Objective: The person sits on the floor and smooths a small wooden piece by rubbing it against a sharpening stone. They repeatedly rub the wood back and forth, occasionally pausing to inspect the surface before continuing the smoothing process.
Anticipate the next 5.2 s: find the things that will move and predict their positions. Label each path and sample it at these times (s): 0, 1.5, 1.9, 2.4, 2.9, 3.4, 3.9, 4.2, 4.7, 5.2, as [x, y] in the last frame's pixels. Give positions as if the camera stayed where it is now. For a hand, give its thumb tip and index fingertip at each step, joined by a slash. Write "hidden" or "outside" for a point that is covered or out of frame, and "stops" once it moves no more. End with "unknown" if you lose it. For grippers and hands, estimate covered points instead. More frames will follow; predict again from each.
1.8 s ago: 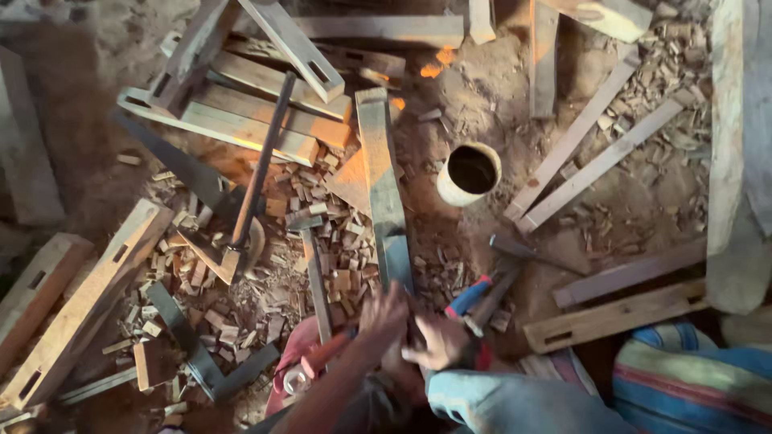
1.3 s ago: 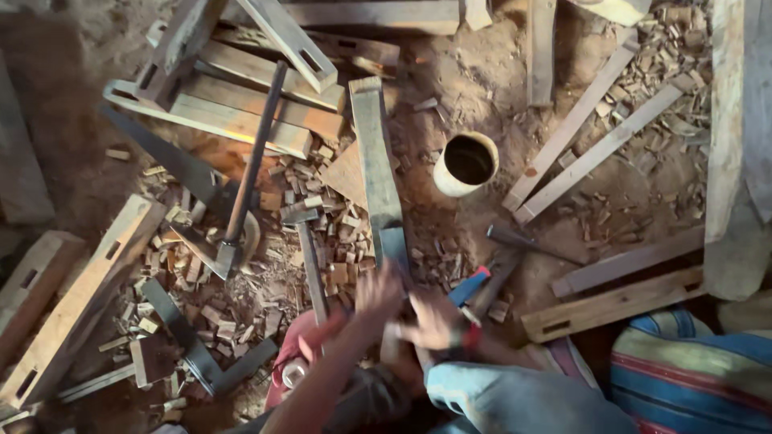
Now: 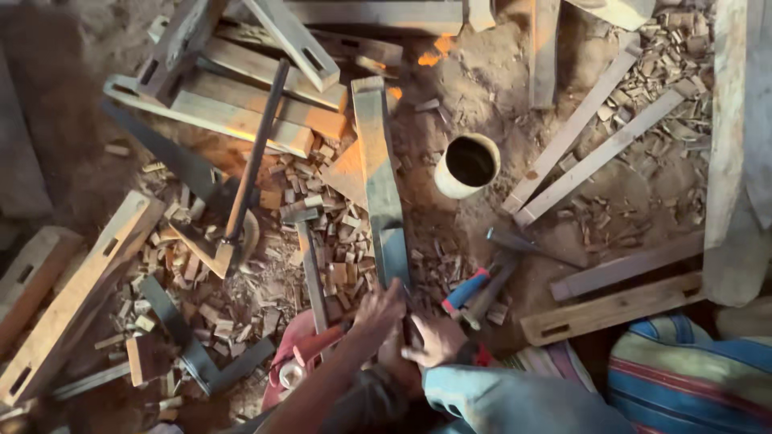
chisel with red-orange handle: [330, 336] [328, 305] [325, 334] [326, 323] [371, 266] [407, 265] [409, 268] [408, 269] [353, 309] [344, 310]
left hand: [391, 297]/[397, 287] [387, 274]/[388, 262] [389, 288]/[388, 276] [383, 284]/[382, 275] [367, 238]/[390, 246] [402, 257]/[420, 269] [405, 258]/[427, 268] [406, 260]/[426, 266] [428, 270]/[411, 242] [426, 275]/[416, 239]
right hand: [403, 334]/[405, 279] [396, 308]/[404, 272] [388, 330]/[397, 279] [381, 306]/[393, 271] [402, 245]/[404, 193] [424, 262]/[425, 245] [428, 264]/[424, 250] [429, 265]/[419, 251] [446, 236]/[430, 221] [437, 249]/[439, 213]

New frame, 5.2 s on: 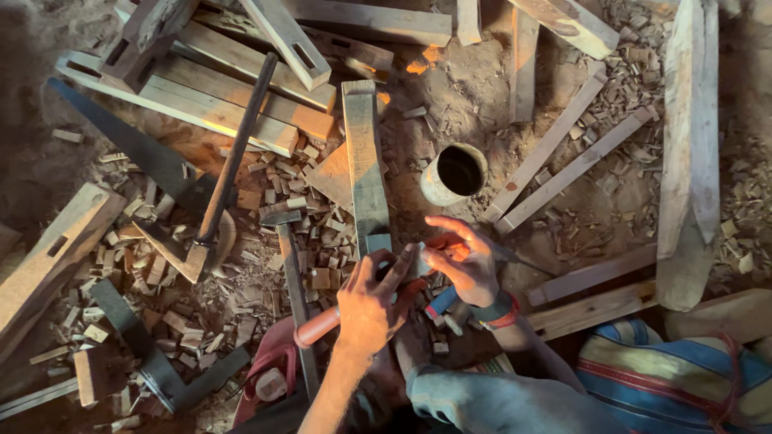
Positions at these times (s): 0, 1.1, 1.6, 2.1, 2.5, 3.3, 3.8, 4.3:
chisel with red-orange handle: [332, 318] [333, 328] [392, 277] [402, 295] [402, 297] [407, 307] [374, 319] [327, 299]
gray rectangular sharpening stone: [379, 244] [379, 244] [379, 244] [379, 244] [379, 244] [379, 244] [379, 256] [391, 260]
left hand: [418, 283]/[411, 246] [408, 273]/[394, 244] [387, 275]/[401, 276] [386, 278]/[415, 288] [393, 280]/[417, 290] [390, 289]/[416, 301] [358, 282]/[383, 279] [344, 288]/[339, 274]
right hand: [427, 256]/[428, 220] [415, 255]/[408, 245] [417, 266]/[416, 252] [429, 265]/[420, 262] [412, 277]/[410, 265] [438, 274]/[427, 257] [365, 265]/[382, 220] [391, 261]/[404, 238]

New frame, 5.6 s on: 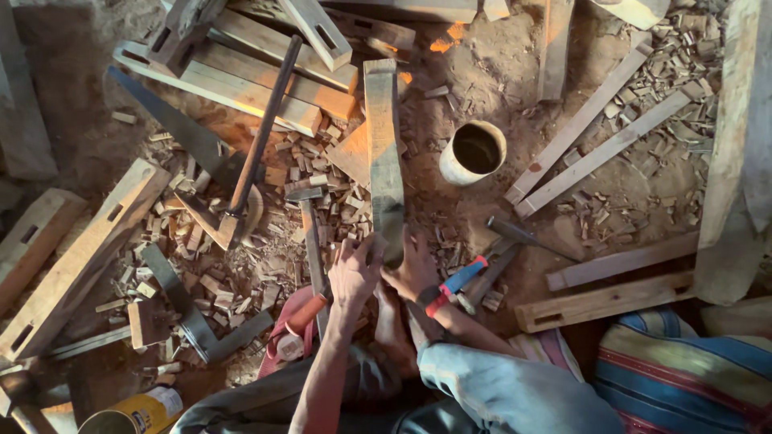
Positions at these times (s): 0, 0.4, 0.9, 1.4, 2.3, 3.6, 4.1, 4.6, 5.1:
chisel with red-orange handle: [320, 303] [325, 301] [325, 282] [323, 258] [324, 259] [326, 288] [332, 266] [338, 255] [345, 256]
left hand: [380, 252]/[375, 235] [385, 253]/[380, 237] [387, 254]/[384, 235] [381, 249]/[383, 227] [383, 238]/[381, 221] [391, 261]/[389, 242] [390, 252]/[387, 235] [393, 239]/[393, 222] [395, 241]/[399, 226]
right hand: [382, 268]/[406, 224] [391, 269]/[415, 220] [396, 277]/[394, 249] [395, 275]/[393, 237] [396, 282]/[395, 228] [392, 295]/[399, 251] [387, 282]/[393, 249] [390, 276]/[398, 243] [396, 277]/[406, 253]

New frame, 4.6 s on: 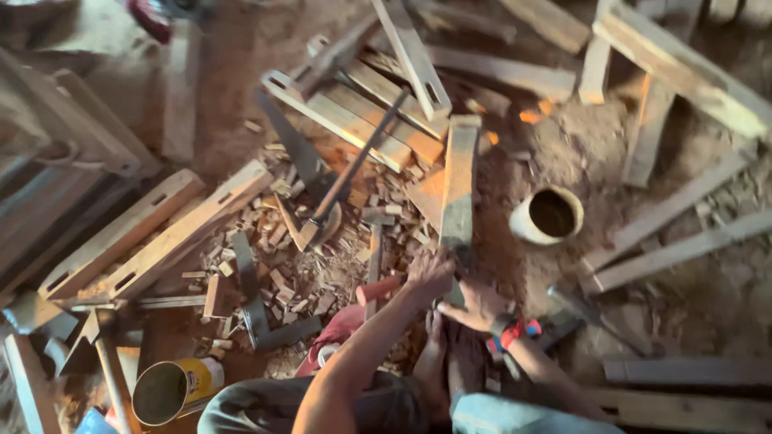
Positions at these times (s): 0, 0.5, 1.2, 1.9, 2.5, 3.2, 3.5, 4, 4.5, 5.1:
chisel with red-orange handle: [392, 285] [398, 288] [393, 329] [390, 283] [392, 322] [396, 289] [391, 332] [396, 332] [390, 323] [397, 283]
left hand: [448, 284]/[450, 268] [450, 286]/[456, 273] [449, 317]/[458, 295] [448, 280]/[449, 268] [456, 299]/[457, 283] [454, 280]/[453, 267] [451, 309]/[457, 283] [457, 306]/[457, 275] [448, 306]/[458, 291] [447, 278]/[452, 263]
right hand: [439, 318]/[452, 288] [443, 321]/[458, 301] [442, 341]/[455, 300] [445, 319]/[462, 294] [446, 332]/[461, 292] [445, 318]/[465, 298] [444, 351]/[459, 303] [444, 336]/[465, 288] [442, 338]/[460, 291] [445, 308]/[458, 280]

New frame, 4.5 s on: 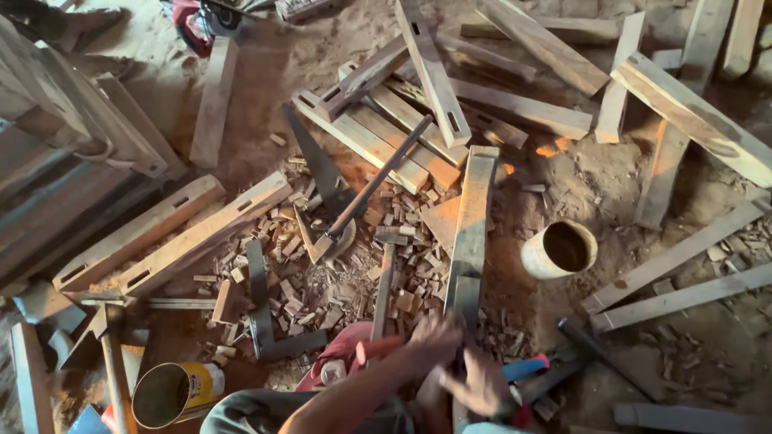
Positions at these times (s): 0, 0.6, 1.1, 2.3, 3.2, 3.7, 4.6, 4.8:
chisel with red-orange handle: [392, 345] [402, 304] [404, 302] [393, 348] [392, 339] [393, 343] [393, 341] [398, 320]
left hand: [452, 332]/[462, 318] [453, 304]/[458, 289] [456, 301]/[459, 291] [454, 337]/[466, 316] [452, 335]/[458, 316] [451, 338]/[462, 318] [453, 333]/[462, 310] [454, 314]/[457, 299]
right hand: [444, 364]/[466, 318] [449, 334]/[464, 307] [449, 335]/[464, 314] [446, 367]/[462, 328] [442, 365]/[461, 320] [444, 374]/[468, 325] [445, 361]/[465, 319] [447, 342]/[461, 323]

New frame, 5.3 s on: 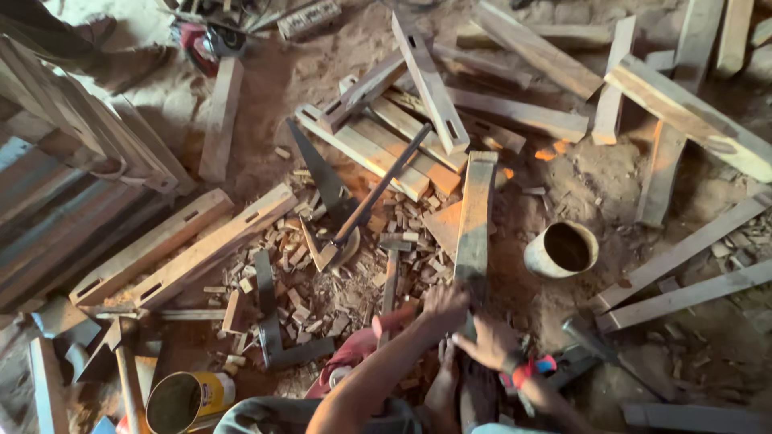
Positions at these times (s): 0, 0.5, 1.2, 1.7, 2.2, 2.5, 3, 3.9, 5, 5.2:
chisel with red-orange handle: [407, 313] [400, 312] [397, 346] [395, 351] [395, 360] [406, 314] [406, 316] [406, 308] [397, 347] [399, 331]
left hand: [459, 312]/[465, 302] [459, 309]/[465, 293] [457, 330]/[462, 314] [456, 339]/[461, 315] [451, 354]/[459, 328] [458, 308]/[462, 296] [455, 319]/[460, 304] [458, 304]/[462, 285] [457, 333]/[465, 318] [456, 318]/[460, 305]
right hand: [452, 339]/[470, 317] [455, 344]/[473, 326] [451, 365]/[467, 323] [447, 371]/[464, 332] [450, 381]/[467, 333] [454, 341]/[464, 316] [456, 346]/[469, 331] [455, 342]/[468, 306] [452, 364]/[465, 332] [452, 351]/[464, 323]

